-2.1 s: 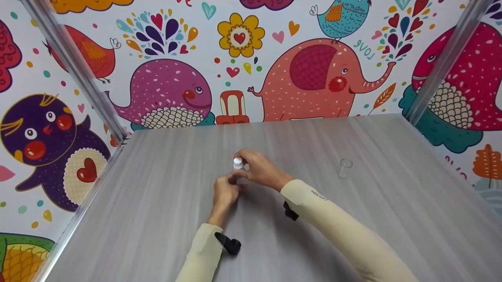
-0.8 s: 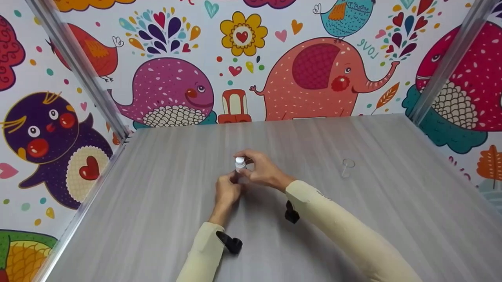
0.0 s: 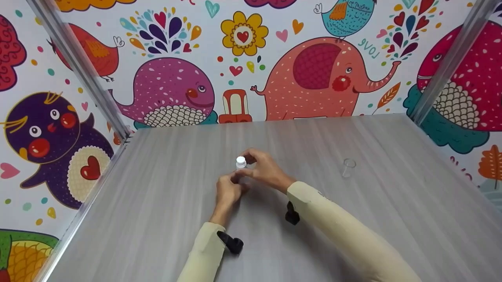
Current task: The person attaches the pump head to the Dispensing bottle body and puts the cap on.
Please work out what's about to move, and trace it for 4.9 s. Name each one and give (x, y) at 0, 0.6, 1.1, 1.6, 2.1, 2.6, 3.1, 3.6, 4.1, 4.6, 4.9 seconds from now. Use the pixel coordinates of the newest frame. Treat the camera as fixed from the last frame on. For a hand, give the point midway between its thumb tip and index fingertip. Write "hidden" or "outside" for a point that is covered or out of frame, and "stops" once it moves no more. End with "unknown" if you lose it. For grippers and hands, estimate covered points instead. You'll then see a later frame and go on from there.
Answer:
right hand: (237, 170) (237, 167) (237, 168) (238, 168) (237, 168) (237, 167) (238, 168) (239, 168) (247, 168) (260, 167) (270, 169)

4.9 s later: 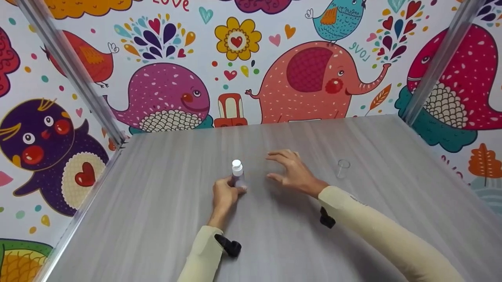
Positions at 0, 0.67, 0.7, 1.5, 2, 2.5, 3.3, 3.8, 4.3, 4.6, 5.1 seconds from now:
right hand: (266, 171) (285, 175) (286, 175) (309, 173) (321, 170) (333, 164) (341, 168) stops

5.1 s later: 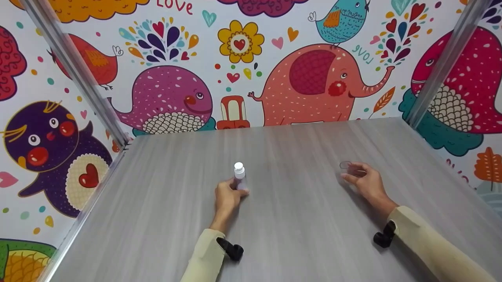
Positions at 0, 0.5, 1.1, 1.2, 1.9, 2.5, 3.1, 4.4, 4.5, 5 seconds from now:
clear plastic cap: (345, 170) (346, 168) (348, 166) (347, 165) (342, 162) (337, 160) (325, 160) (307, 164) (305, 164) (299, 166)
right hand: (346, 174) (345, 172) (346, 170) (346, 169) (341, 166) (335, 164) (324, 166) (307, 171) (306, 172) (298, 172)

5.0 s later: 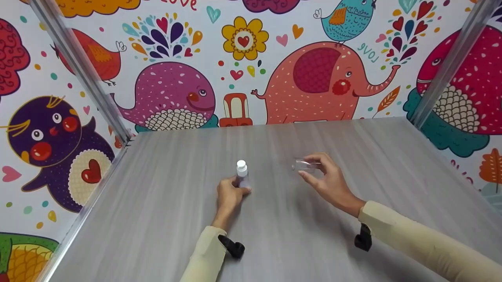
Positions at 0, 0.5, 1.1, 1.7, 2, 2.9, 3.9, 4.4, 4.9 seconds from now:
clear plastic cap: (303, 165) (294, 166) (283, 170) (275, 166) (272, 164) (260, 159) (249, 155) (244, 158) (242, 163)
right hand: (301, 171) (292, 171) (282, 174) (275, 171) (273, 168) (261, 160) (247, 156) (241, 159) (237, 163)

